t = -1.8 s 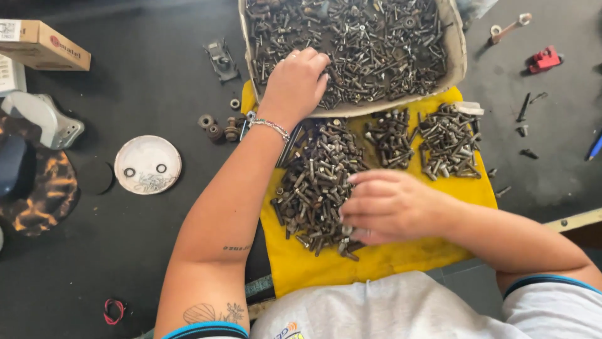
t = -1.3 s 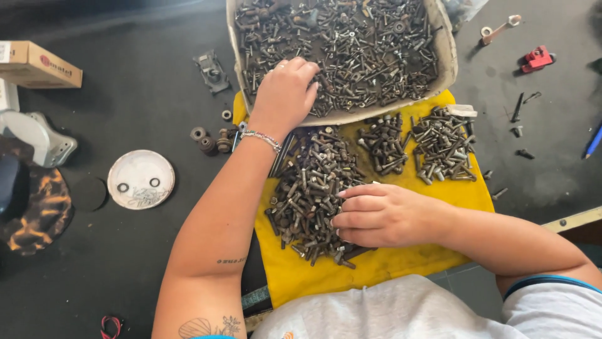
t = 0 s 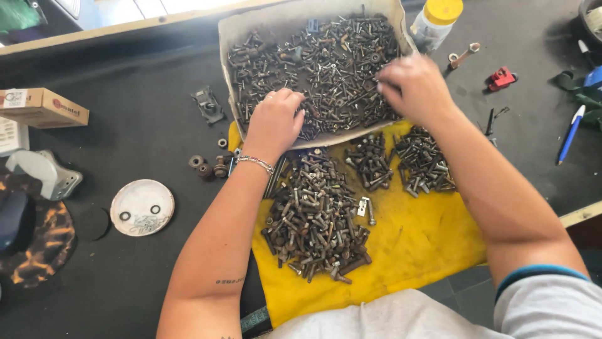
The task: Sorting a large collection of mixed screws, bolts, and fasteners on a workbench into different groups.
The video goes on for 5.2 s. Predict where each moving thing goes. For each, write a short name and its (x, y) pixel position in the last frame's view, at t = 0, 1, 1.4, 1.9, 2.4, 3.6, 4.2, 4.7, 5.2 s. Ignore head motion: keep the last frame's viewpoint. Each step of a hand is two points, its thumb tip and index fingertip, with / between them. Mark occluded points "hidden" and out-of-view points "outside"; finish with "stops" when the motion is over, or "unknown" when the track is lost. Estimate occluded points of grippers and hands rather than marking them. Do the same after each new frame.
dark steel bolt: (380, 80) (343, 162) (341, 261) hidden hidden hidden hidden hidden hidden
short grey hex bolt: hidden hidden hidden hidden hidden hidden hidden (377, 89) (428, 127)
right hand: (377, 86)/(377, 80) (342, 163)/(350, 154) (343, 269)/(342, 261) (347, 257)/(347, 248) (393, 136)/(397, 116) (401, 57)/(400, 67) (400, 61)/(397, 65) (382, 91)/(381, 88) (434, 130)/(433, 132)

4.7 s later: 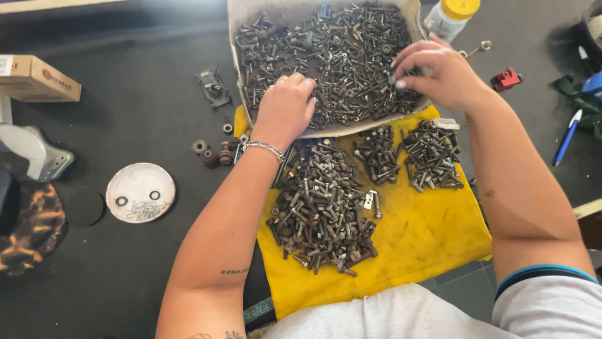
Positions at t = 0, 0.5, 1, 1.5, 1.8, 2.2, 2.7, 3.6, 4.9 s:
short grey hex bolt: (393, 81) (441, 122) (446, 163) hidden hidden hidden hidden hidden hidden
rusty bolt with shiny flanged head: hidden hidden hidden hidden hidden hidden hidden (420, 110) (382, 237)
right hand: (397, 83)/(397, 80) (447, 126)/(446, 127) (445, 141)/(439, 136) (446, 121)/(444, 116) (422, 100)/(426, 92) (413, 55)/(410, 59) (402, 56)/(403, 50) (422, 115)/(423, 109) (386, 235)/(385, 228)

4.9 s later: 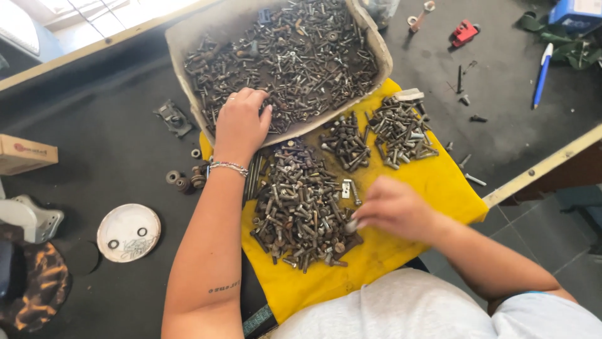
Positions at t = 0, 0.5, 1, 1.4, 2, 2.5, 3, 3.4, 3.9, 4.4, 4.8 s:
rusty bolt with shiny flanged head: (352, 225) (325, 256) stops
left hand: (269, 110)/(267, 99) (243, 104)/(244, 78) (252, 104)/(256, 93) (277, 112)/(282, 98) (262, 108)/(259, 103) (262, 108)/(256, 105) (262, 105)/(254, 109) (262, 105)/(254, 109) (268, 110)/(257, 108) (273, 115)/(267, 106) (266, 109)/(268, 103)
right hand: (359, 221)/(357, 215) (349, 220)/(349, 210) (342, 112)/(339, 96) (347, 114)/(347, 107) (346, 114)/(347, 107) (346, 116)/(348, 109) stops

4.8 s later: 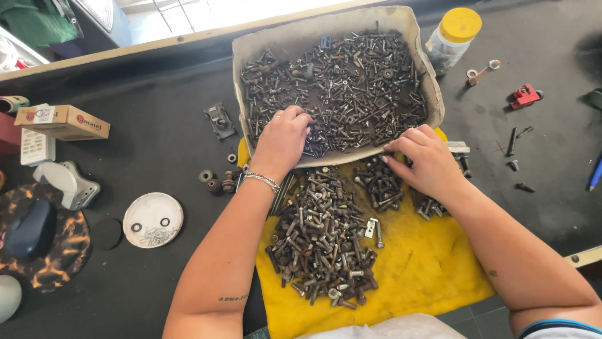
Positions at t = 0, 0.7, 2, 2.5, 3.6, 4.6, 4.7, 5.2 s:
left hand: (306, 131)/(309, 125) (305, 127)/(312, 126) (311, 133)/(312, 126) (311, 133)/(312, 126) (304, 136)/(308, 125) (281, 102)/(278, 67) (262, 97)/(252, 61) (244, 92)/(221, 67)
right hand: (387, 159)/(389, 149) (385, 163)/(390, 152) (386, 158)/(388, 150) (388, 156)/(389, 151) (390, 155)/(390, 151) (398, 156)/(390, 153) stops

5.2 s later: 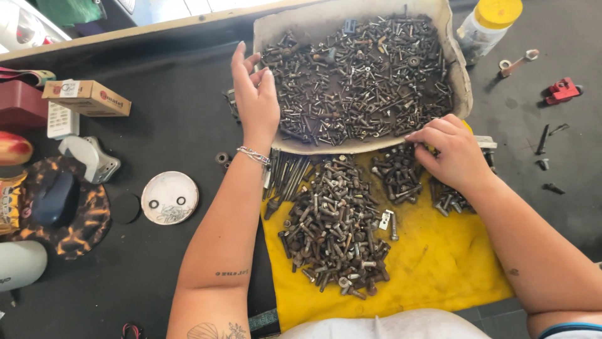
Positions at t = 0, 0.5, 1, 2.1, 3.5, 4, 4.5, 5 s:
thick grey bolt: (326, 57) (326, 57) (326, 57) (326, 57) (400, 116) (497, 109) (474, 117) (474, 117)
left hand: (263, 72)/(242, 46) (263, 63)/(250, 46) (249, 61)/(249, 44) (321, 119)/(320, 105) (321, 119)/(316, 113) (322, 116)/(317, 108) (321, 112)/(322, 101) (320, 111)/(322, 100)
right hand: (419, 145)/(410, 142) (417, 147)/(409, 144) (415, 146)/(409, 143) (345, 67)/(343, 49) (407, 106)/(395, 103) (506, 101)/(507, 98) (554, 89)/(556, 82) (537, 92)/(544, 77)

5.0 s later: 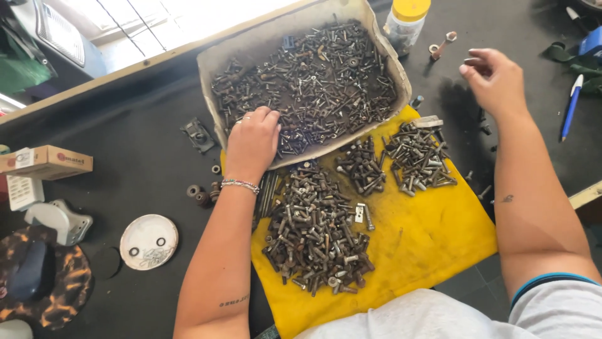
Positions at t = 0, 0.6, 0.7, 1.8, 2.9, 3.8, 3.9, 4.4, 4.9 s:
copper-coloured double-ended socket wrench: (442, 44) (441, 42) (439, 42) (268, 79) (257, 93) (301, 95) (300, 76) (266, 102) (315, 44)
heap of small mixed screws: (306, 87) (306, 87) (306, 87) (299, 99) (313, 95) (309, 97) (311, 96) (312, 99) (322, 95)
left hand: (276, 127)/(276, 116) (271, 122)/(273, 113) (263, 121)/(268, 101) (208, 115)/(186, 85) (210, 115)/(193, 83) stops
right hand: (465, 68)/(468, 54) (434, 49)/(437, 51) (434, 52)/(439, 57) (275, 71)/(277, 73) (266, 92)/(278, 89) (314, 90)/(306, 90) (316, 73)/(308, 74) (277, 95)/(272, 94) (315, 46)/(330, 45)

